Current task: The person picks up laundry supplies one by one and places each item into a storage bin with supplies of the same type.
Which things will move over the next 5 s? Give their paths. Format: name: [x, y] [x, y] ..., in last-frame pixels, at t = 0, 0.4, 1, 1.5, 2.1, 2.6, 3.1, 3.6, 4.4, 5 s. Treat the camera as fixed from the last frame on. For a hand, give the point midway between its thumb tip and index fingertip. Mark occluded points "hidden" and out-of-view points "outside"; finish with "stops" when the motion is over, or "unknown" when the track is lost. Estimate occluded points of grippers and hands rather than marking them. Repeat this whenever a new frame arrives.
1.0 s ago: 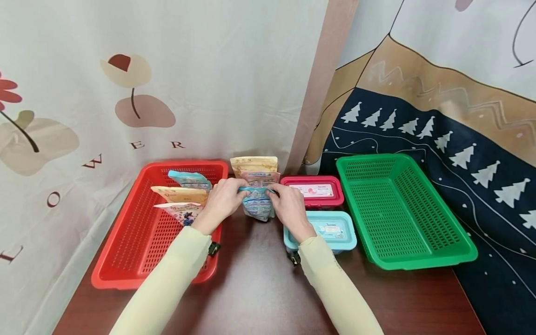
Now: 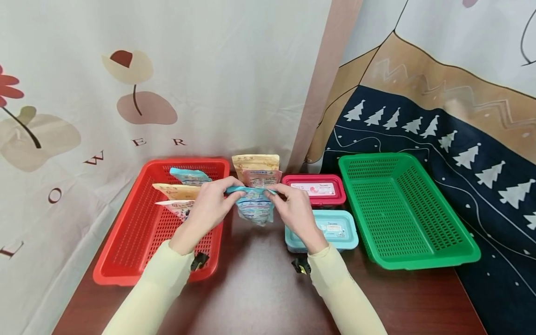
blue laundry pouch: [255, 206] [246, 205] [230, 206] [207, 210] [183, 221] stops
left hand: [237, 192] [226, 193] [207, 193] [185, 195] [158, 210] [159, 217] [159, 220] [160, 218] [163, 217] [162, 212]
right hand: [256, 192] [248, 191] [232, 191] [209, 197] [182, 208] [181, 213] [181, 216] [181, 215] [179, 216] [192, 211]

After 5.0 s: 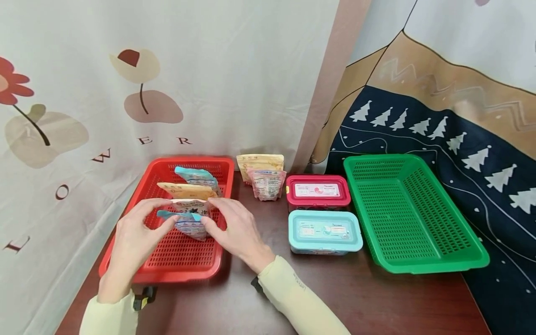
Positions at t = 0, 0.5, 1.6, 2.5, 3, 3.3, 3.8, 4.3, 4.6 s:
left hand: [166, 210] [180, 205] [250, 191] [254, 168] [251, 168] stops
right hand: [197, 210] [230, 203] unknown

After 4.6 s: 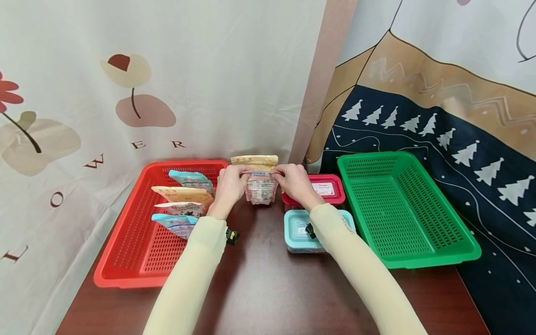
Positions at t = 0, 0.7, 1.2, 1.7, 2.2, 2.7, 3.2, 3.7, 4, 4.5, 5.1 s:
pink laundry pouch: [261, 187] [262, 187] [260, 193] [254, 202] [241, 209] [226, 219] [209, 232] [194, 236] [185, 239] [176, 246] [181, 242]
left hand: [243, 171] [243, 169] [240, 173] [231, 182] [218, 189] [201, 199] [181, 213] [163, 219] [155, 223] [145, 232] [152, 229]
right hand: [263, 175] [267, 172] [265, 178] [258, 186] [247, 194] [231, 204] [213, 215] [193, 225] [185, 229] [174, 234] [180, 230]

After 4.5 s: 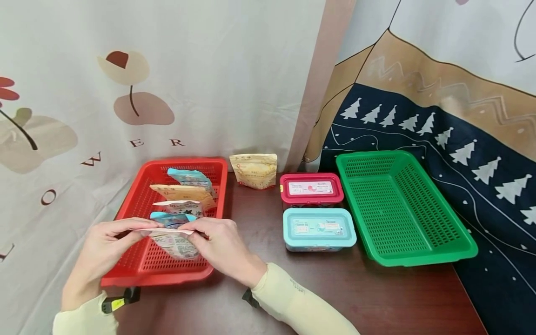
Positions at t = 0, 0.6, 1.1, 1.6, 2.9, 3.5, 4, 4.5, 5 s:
left hand: [143, 230] [151, 228] [151, 229] [152, 233] [141, 207] [204, 203] [236, 197] [243, 178] [234, 161]
right hand: [173, 232] [179, 228] [179, 229] [175, 233] [214, 217] [245, 200] [269, 196] [274, 177] [269, 164]

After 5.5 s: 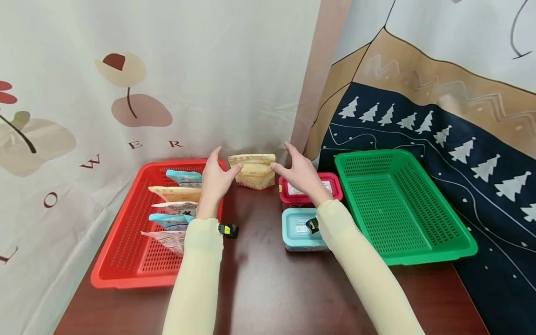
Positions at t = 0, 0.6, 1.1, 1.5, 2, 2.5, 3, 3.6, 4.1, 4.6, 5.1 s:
yellow laundry pouch: [254, 171] [254, 171] [255, 170] [254, 171] [255, 171] [255, 169] [254, 170] [256, 175] [256, 185] [249, 194] [232, 199]
left hand: [222, 155] [229, 153] [232, 157] [230, 160] [231, 157] [229, 155] [227, 155] [229, 160] [230, 170] [220, 180] [200, 184]
right hand: [271, 154] [263, 156] [261, 162] [261, 163] [262, 159] [262, 159] [262, 158] [269, 163] [271, 172] [267, 183] [251, 192]

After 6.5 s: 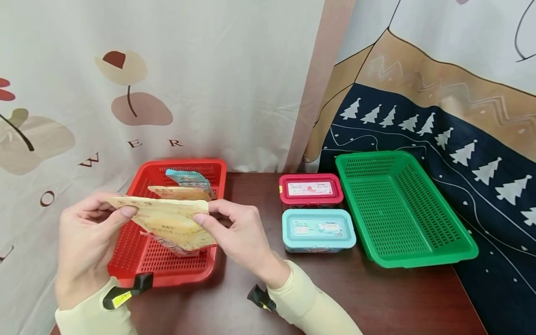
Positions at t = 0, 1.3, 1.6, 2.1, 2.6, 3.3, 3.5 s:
yellow laundry pouch: [170, 222] [167, 249] [171, 250] [171, 254] [181, 254] stops
left hand: [124, 203] [125, 239] [134, 243] [138, 248] [127, 226] [155, 206] [178, 209]
right hand: [187, 219] [176, 245] [181, 249] [181, 251] [189, 240] [240, 219] [259, 214]

